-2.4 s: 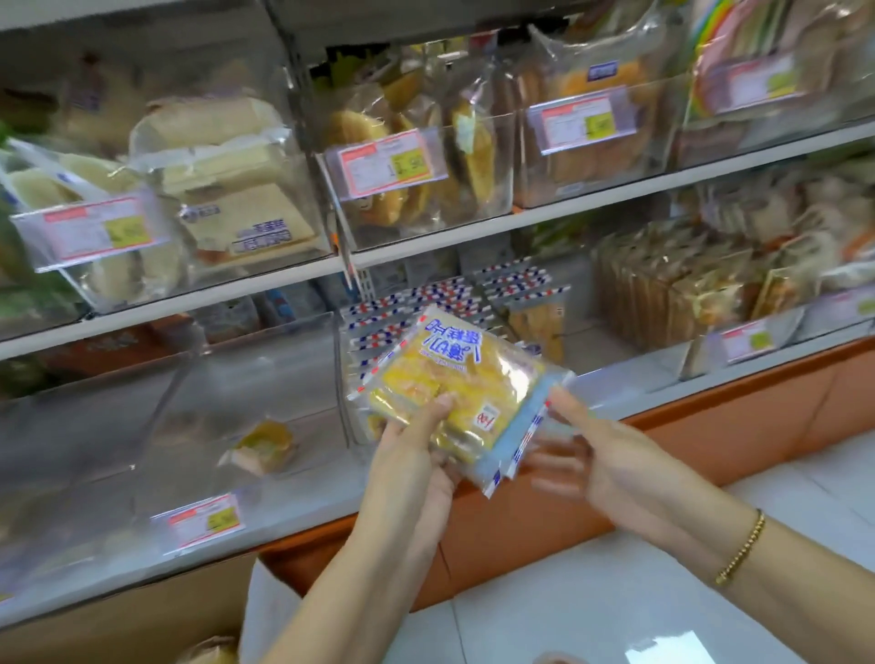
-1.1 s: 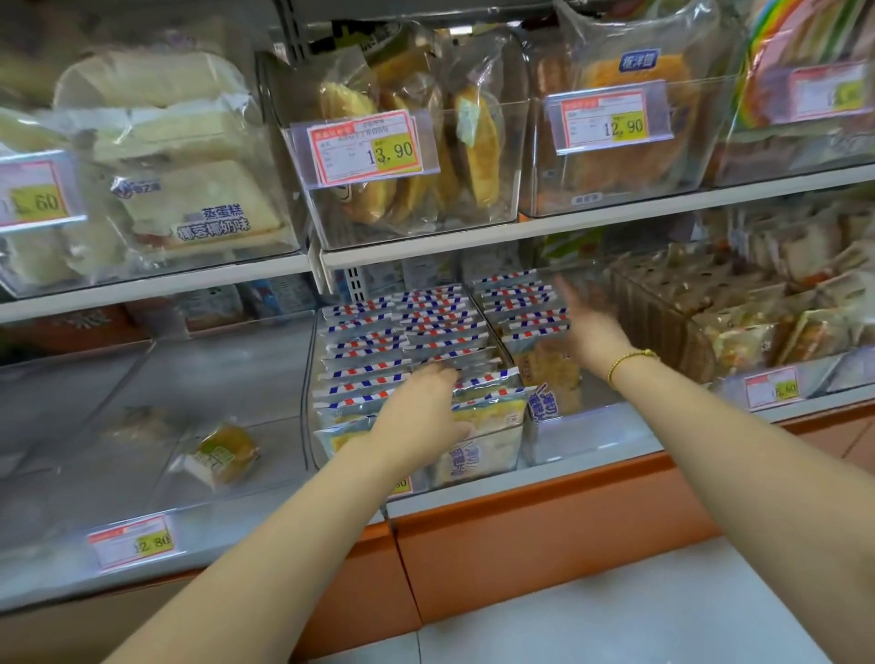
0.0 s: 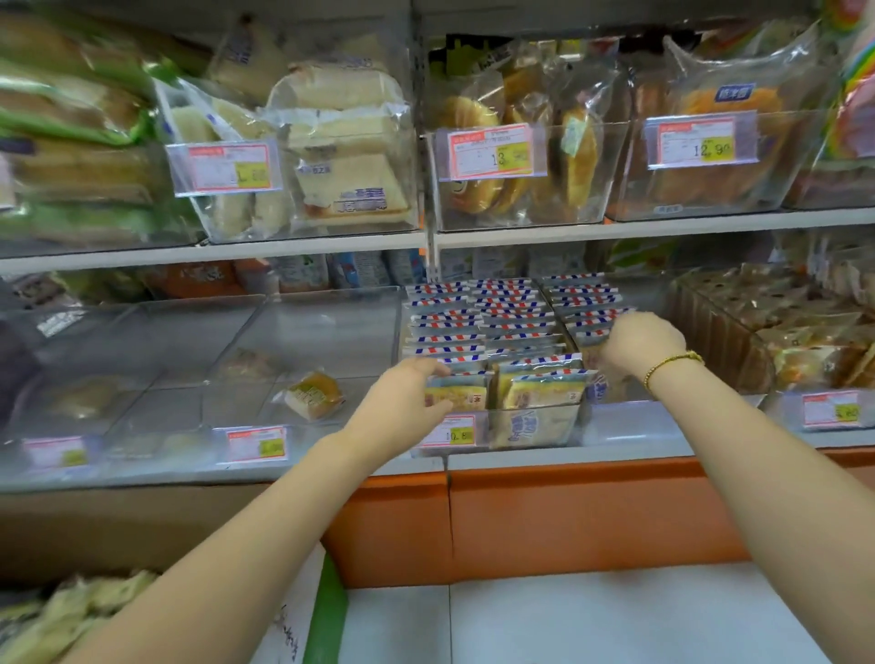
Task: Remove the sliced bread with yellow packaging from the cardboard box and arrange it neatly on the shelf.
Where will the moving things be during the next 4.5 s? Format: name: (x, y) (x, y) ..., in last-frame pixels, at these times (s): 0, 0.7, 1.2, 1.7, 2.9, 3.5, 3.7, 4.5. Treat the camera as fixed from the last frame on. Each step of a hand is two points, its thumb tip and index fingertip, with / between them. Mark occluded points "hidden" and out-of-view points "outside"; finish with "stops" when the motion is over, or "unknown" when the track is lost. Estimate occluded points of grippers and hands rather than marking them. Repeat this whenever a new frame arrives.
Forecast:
yellow sliced bread packet: hidden hidden hidden hidden outside outside (37, 505) (430, 408)
yellow sliced bread packet: hidden hidden outside outside outside (109, 498) (159, 443) (481, 387)
left hand: (452, 396)/(454, 366) outside outside outside outside outside (33, 542)/(37, 511) (451, 406)/(456, 391)
right hand: (604, 352)/(617, 345) (171, 548)/(134, 546) (69, 596)/(58, 601) (58, 634)/(66, 622) outside (182, 466)/(172, 462) (236, 432)/(224, 433) (533, 374)/(538, 371)

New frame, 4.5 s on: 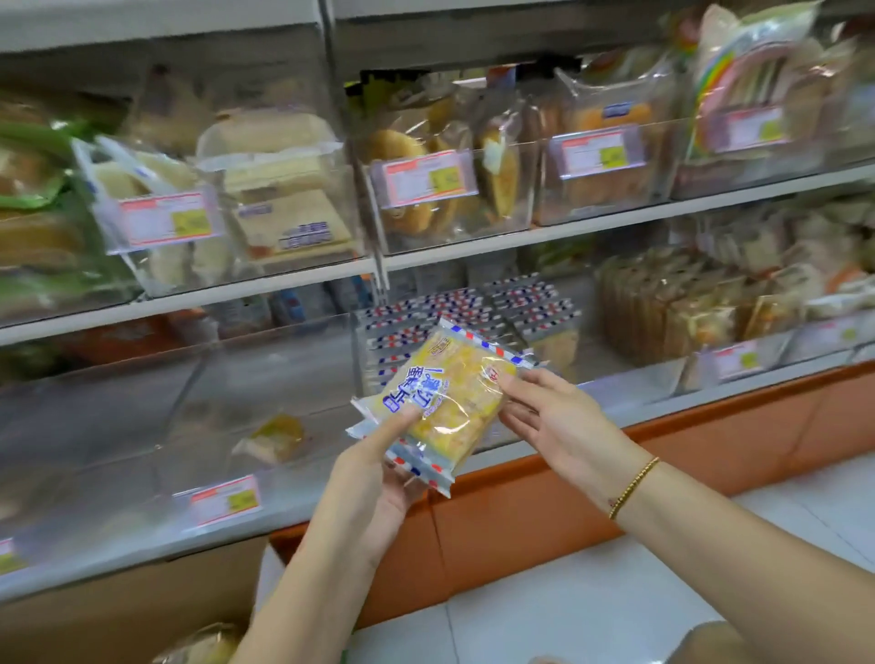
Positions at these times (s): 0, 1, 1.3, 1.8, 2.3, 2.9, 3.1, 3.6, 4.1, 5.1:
yellow sliced bread packet: (403, 424) (613, 282) (590, 311) (564, 348) (558, 359) hidden hidden hidden hidden hidden
yellow sliced bread packet: (448, 394) (629, 275) (604, 304) (576, 340) (569, 363) hidden hidden hidden hidden hidden
left hand: (424, 417)/(425, 404) (526, 349)/(506, 328) (519, 349)/(513, 343) (525, 350)/(520, 331) (544, 351)/(539, 329) (290, 534)/(274, 536) outside outside outside outside
right hand: (492, 374)/(495, 370) (632, 280)/(631, 254) (615, 309)/(608, 283) (591, 352)/(572, 330) (579, 373)/(606, 375) (356, 457)/(398, 463) (199, 606)/(215, 578) outside outside outside

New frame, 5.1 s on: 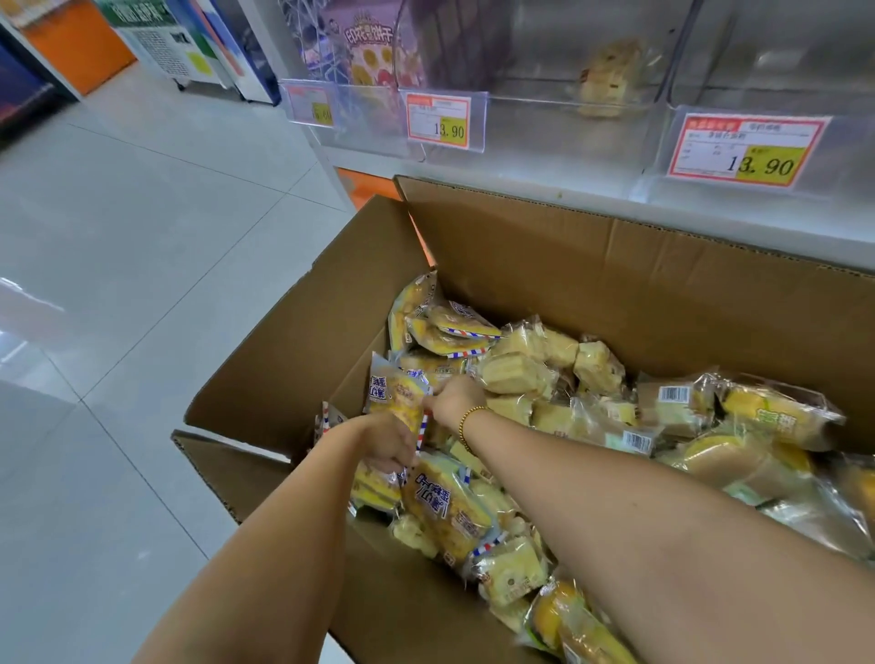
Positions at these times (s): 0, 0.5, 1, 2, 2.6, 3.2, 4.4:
yellow sliced bread packet: (444, 507) (447, 483) (673, 429) hidden hidden hidden hidden
yellow sliced bread packet: (398, 397) (557, 391) outside hidden hidden hidden hidden
left hand: (415, 463)/(412, 458) (437, 450)/(426, 441) (590, 358)/(576, 366) unknown
right hand: (417, 394)/(437, 395) (583, 353)/(611, 351) unknown

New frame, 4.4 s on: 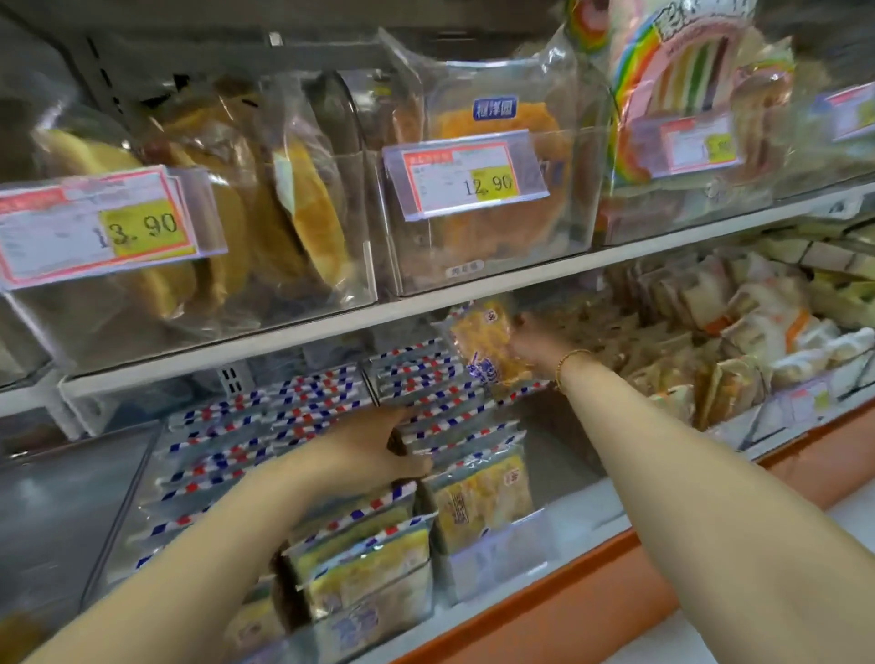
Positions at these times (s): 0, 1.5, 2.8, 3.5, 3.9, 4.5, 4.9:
right hand: (501, 341)/(507, 324) outside outside outside outside outside outside

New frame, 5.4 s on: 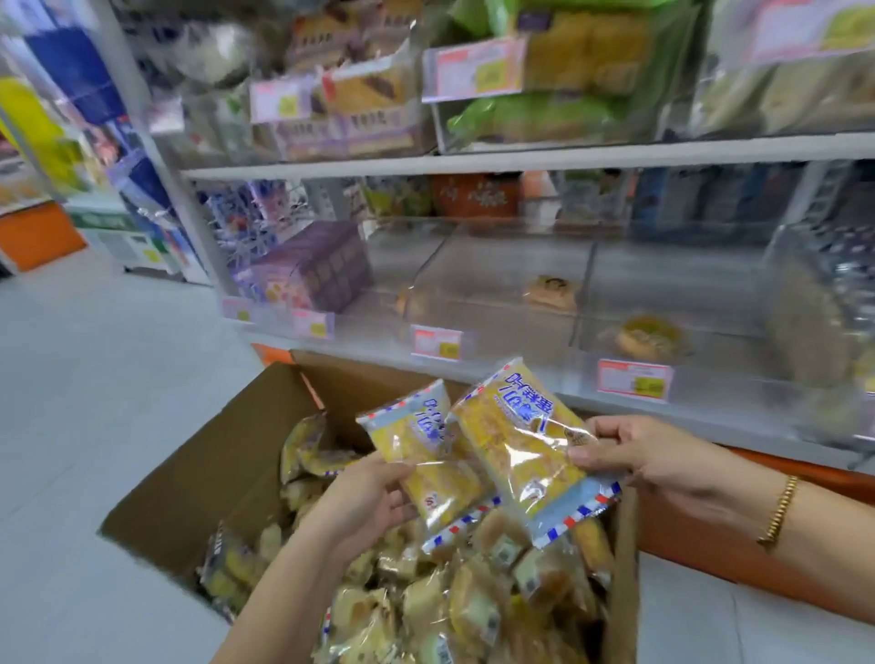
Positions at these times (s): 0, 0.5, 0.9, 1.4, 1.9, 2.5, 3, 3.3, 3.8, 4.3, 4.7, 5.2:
yellow sliced bread packet: (429, 463) (811, 470) outside outside outside outside outside outside hidden hidden hidden hidden
yellow sliced bread packet: (530, 450) (821, 464) outside outside outside outside outside outside outside hidden hidden hidden
left hand: (418, 471)/(432, 455) (792, 464)/(805, 467) outside outside outside outside outside outside outside (701, 457)/(692, 441) (397, 510)/(382, 498) (300, 501)/(281, 513)
right hand: (563, 471)/(563, 464) (868, 494)/outside outside outside outside outside outside outside outside outside (548, 463)/(548, 458) (451, 506)/(456, 504)

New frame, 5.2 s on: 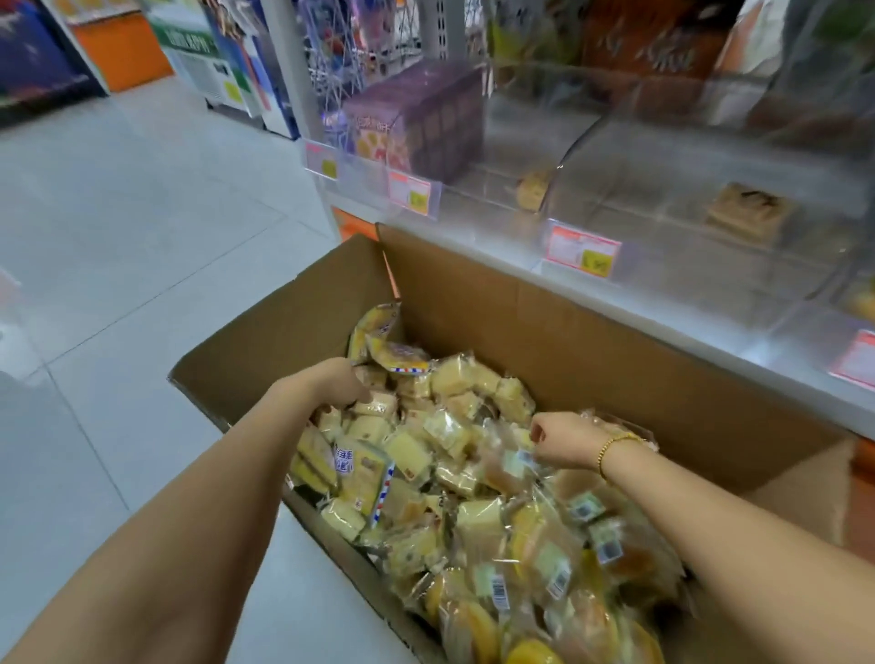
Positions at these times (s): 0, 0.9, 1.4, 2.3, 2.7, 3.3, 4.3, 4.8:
yellow sliced bread packet: (399, 357) (386, 351) (424, 374) outside hidden hidden hidden hidden
yellow sliced bread packet: hidden hidden hidden (549, 366) outside hidden outside outside
left hand: (372, 398)/(351, 406) (280, 419)/(276, 422) (289, 414)/(287, 411) (511, 384)/(528, 383) outside unknown
right hand: (540, 449)/(542, 445) (399, 368)/(400, 370) (456, 390)/(466, 387) outside/(806, 471) outside unknown

